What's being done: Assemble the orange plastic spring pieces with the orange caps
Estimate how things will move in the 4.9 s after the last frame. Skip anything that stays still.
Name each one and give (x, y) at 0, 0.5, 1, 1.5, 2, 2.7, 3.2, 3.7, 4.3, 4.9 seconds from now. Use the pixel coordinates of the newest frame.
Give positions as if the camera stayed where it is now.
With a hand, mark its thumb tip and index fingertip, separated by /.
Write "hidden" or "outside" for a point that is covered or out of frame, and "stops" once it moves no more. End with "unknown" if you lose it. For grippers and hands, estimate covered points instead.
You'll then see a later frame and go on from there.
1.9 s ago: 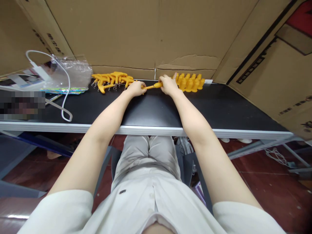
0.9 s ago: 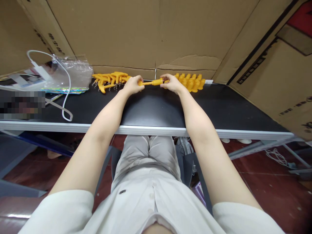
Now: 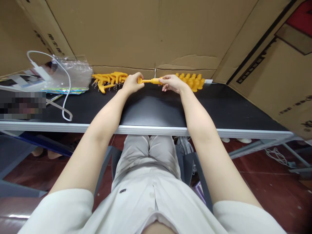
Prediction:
orange T-handle corkscrew piece: (145, 81) (145, 80) (145, 80) (145, 80) (145, 80) (145, 80) (145, 80) (145, 79) (158, 66) (161, 78)
orange plastic cap: (157, 81) (158, 80) (157, 80) (158, 79) (158, 79) (157, 80) (158, 80) (158, 79) (170, 69) (169, 78)
left hand: (141, 85)/(142, 80) (142, 84)/(143, 79) (142, 84)/(143, 78) (145, 84)/(145, 76) (145, 84)/(144, 77) (145, 84)/(143, 77) (145, 84)/(144, 78) (146, 84)/(144, 77) (145, 85)/(145, 70) (144, 87)/(147, 80)
right hand: (154, 79)/(159, 80) (156, 65)/(157, 82) (154, 73)/(159, 81) (156, 66)/(158, 81) (157, 66)/(160, 82) (158, 77)/(159, 81) (158, 74)/(161, 81) (157, 71)/(159, 78) (161, 72)/(164, 69) (161, 87)/(160, 82)

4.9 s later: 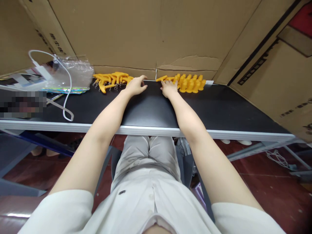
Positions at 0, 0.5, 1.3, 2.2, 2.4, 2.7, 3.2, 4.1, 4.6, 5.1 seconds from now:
orange T-handle corkscrew piece: hidden hidden (133, 83) (132, 82) (134, 83) (136, 84) (137, 83) (145, 86) stops
orange plastic cap: (166, 85) (166, 85) (160, 91) (160, 91) (160, 90) (160, 89) (159, 87) (162, 85) (163, 84) (159, 82)
left hand: (145, 87)/(148, 80) (144, 87)/(146, 83) (129, 86)/(126, 83) (130, 75)/(130, 73) unknown
right hand: (162, 88)/(161, 82) (175, 78)/(174, 77) (159, 87)/(161, 84) (159, 87)/(160, 85) (159, 87)/(160, 84) (158, 91)/(160, 87) (158, 93)/(160, 89) (168, 86)/(163, 82) (166, 87)/(163, 83) (159, 87)/(157, 80)

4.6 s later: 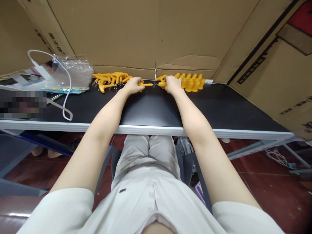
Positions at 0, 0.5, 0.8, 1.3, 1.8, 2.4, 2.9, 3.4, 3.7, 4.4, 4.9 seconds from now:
orange plastic cap: (162, 84) (159, 81) (158, 82) stops
left hand: (143, 88)/(143, 84) (143, 88)/(143, 86) (143, 89)/(143, 88) (143, 90)/(143, 89) (142, 86)/(142, 83) (142, 85)/(144, 80) (145, 86)/(144, 78) stops
right hand: (166, 87)/(162, 83) (159, 86)/(157, 79) (159, 86)/(156, 79) (157, 85)/(154, 76) (156, 87)/(158, 78) (156, 67)/(157, 84) (157, 64)/(156, 85) (157, 81)/(158, 80) (156, 81)/(159, 80) (156, 75)/(160, 81) (159, 74)/(161, 81)

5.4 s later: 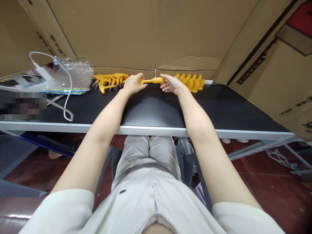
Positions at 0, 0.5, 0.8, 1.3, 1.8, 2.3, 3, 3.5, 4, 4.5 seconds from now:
orange T-handle corkscrew piece: (146, 81) (146, 81) (146, 81) (146, 80) (145, 80) (158, 67) (155, 79) stops
orange plastic cap: (157, 81) (158, 80) (158, 80) (159, 79) (159, 80) (169, 70) (164, 79) hidden hidden hidden
left hand: (145, 86)/(143, 80) (145, 86)/(144, 80) (145, 86)/(145, 79) (145, 85)/(144, 79) (145, 85)/(145, 78) (144, 86)/(146, 70) (143, 85)/(145, 78) (143, 86)/(145, 78) (143, 85)/(145, 79) (129, 82)/(128, 73)
right hand: (159, 74)/(161, 82) (159, 73)/(161, 82) (158, 72)/(160, 81) (158, 72)/(160, 81) (160, 71)/(159, 81) (166, 64)/(166, 68) (159, 87)/(158, 82) (163, 82)/(164, 72) (194, 82)/(197, 77) (182, 78)/(184, 79)

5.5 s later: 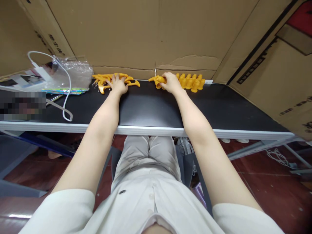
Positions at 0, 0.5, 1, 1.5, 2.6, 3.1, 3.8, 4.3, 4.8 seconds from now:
orange T-handle corkscrew piece: (133, 83) (136, 85) (136, 65) (136, 70) (146, 83) (145, 83) (145, 83) (145, 81) (145, 80)
left hand: (130, 85)/(126, 78) (135, 89)/(135, 85) (134, 71)/(136, 69) (141, 75)/(139, 71) (142, 88)/(145, 79) (141, 89)/(143, 83) (143, 88)/(143, 84) (142, 86)/(145, 80) (141, 87)/(144, 80)
right hand: (162, 83)/(159, 79) (156, 87)/(154, 83) (154, 89)/(151, 86) (155, 89)/(155, 88) (157, 88)/(153, 84) (155, 87)/(152, 82) (156, 86)/(152, 81) (155, 87)/(154, 80) (153, 69)/(159, 83)

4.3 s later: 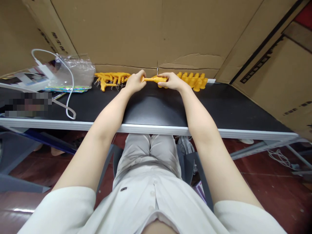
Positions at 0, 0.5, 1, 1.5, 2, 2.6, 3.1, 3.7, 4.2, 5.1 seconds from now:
right hand: (157, 86)/(156, 79) (155, 68)/(161, 82) (155, 70)/(161, 81) (157, 74)/(161, 77) (160, 64)/(160, 82) (160, 77)/(162, 79) (158, 73)/(162, 81) (159, 66)/(163, 83) (159, 64)/(162, 83) (157, 70)/(161, 80)

